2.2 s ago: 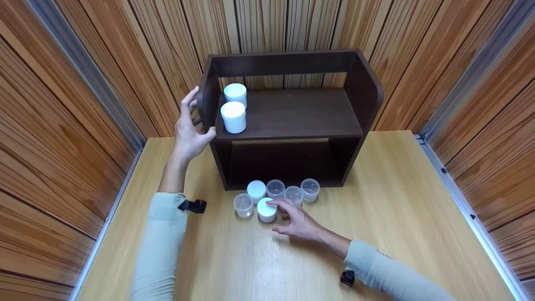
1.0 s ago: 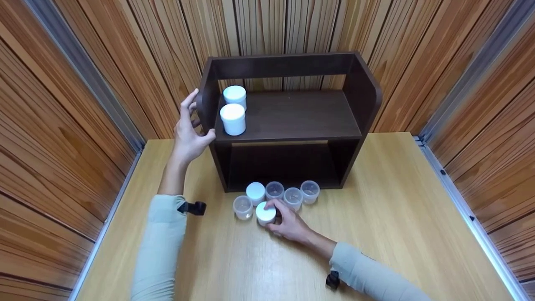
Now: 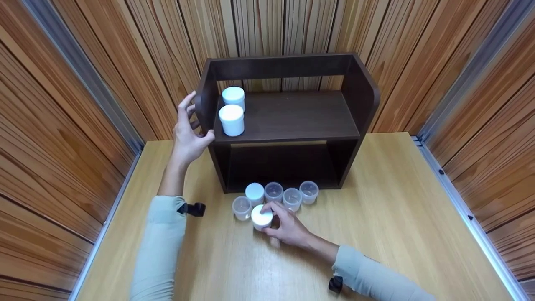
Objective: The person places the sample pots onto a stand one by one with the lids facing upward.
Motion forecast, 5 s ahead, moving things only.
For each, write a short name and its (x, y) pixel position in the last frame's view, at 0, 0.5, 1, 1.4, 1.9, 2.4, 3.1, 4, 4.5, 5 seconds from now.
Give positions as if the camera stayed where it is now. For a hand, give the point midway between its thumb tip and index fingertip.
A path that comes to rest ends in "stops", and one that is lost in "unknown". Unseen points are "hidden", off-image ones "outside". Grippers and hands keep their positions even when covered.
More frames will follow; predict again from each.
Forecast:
white lidded sample pot: (262, 217) (264, 217) (270, 206) (275, 191) (283, 170) (289, 146) (283, 111) (269, 95) stops
right hand: (266, 222) (268, 223) (274, 211) (278, 197) (286, 176) (294, 151) (287, 114) (272, 96) stops

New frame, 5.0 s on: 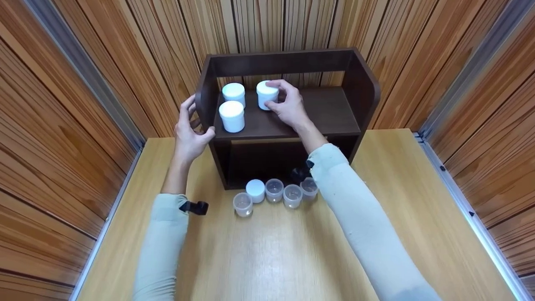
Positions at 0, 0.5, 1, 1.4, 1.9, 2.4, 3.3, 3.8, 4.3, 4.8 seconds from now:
right hand: (270, 94) (267, 96) (266, 95) (266, 95) (270, 94) (275, 96) (281, 110) (283, 130) (285, 151) (283, 169)

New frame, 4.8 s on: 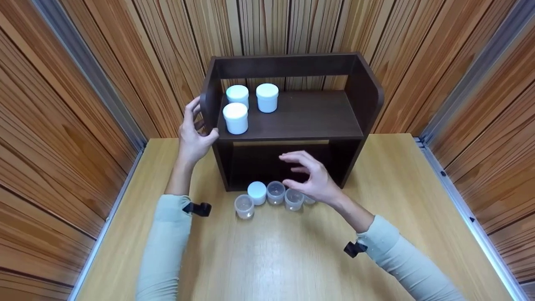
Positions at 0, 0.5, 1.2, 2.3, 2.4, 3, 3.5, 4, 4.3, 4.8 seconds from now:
white lidded sample pot: (257, 193) (257, 193) (257, 193) (257, 193) (258, 193) (256, 198) (258, 203) (257, 205) stops
right hand: (286, 171) (275, 180) (262, 187) (256, 196) (255, 196) (254, 199) (254, 205) (255, 208) stops

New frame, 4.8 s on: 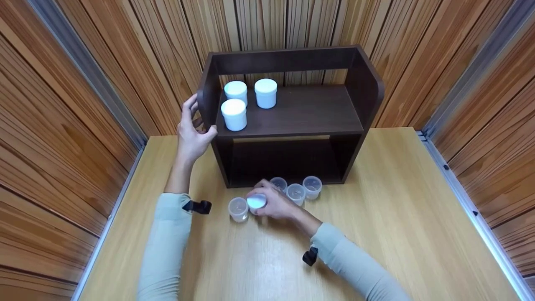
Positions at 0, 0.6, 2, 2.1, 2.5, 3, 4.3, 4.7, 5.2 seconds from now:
white lidded sample pot: (257, 203) (258, 204) (274, 177) (277, 175) (283, 166) (288, 147) (271, 108) (268, 110) (267, 110)
right hand: (254, 207) (253, 207) (268, 177) (271, 175) (277, 168) (284, 151) (267, 108) stops

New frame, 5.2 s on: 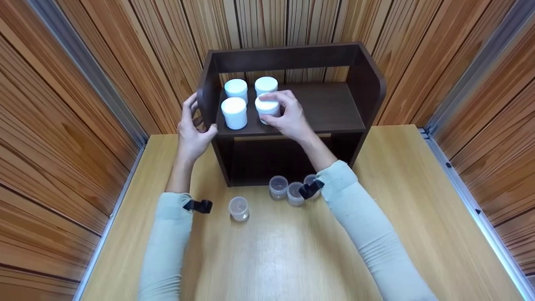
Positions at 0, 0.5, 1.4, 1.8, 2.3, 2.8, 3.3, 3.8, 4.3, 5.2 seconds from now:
right hand: (265, 109) (265, 109) (266, 110) (272, 111) (288, 123) (300, 138) (315, 154) (331, 172) (332, 182) (319, 185)

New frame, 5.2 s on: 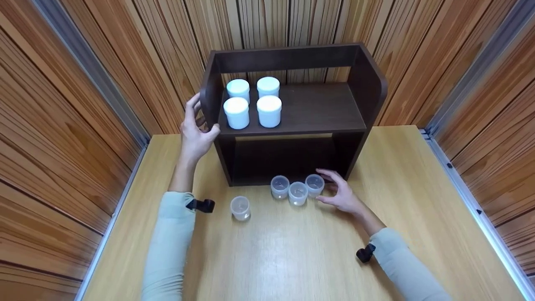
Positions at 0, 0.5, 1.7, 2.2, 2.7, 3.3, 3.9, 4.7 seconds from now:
clear plastic sample pot: (314, 186) (315, 185) (317, 184) (320, 182) (319, 179) (319, 173) (317, 163) (317, 128)
right hand: (320, 185) (315, 185) (316, 186) (318, 184) (317, 182) (317, 176) (314, 166) (315, 130)

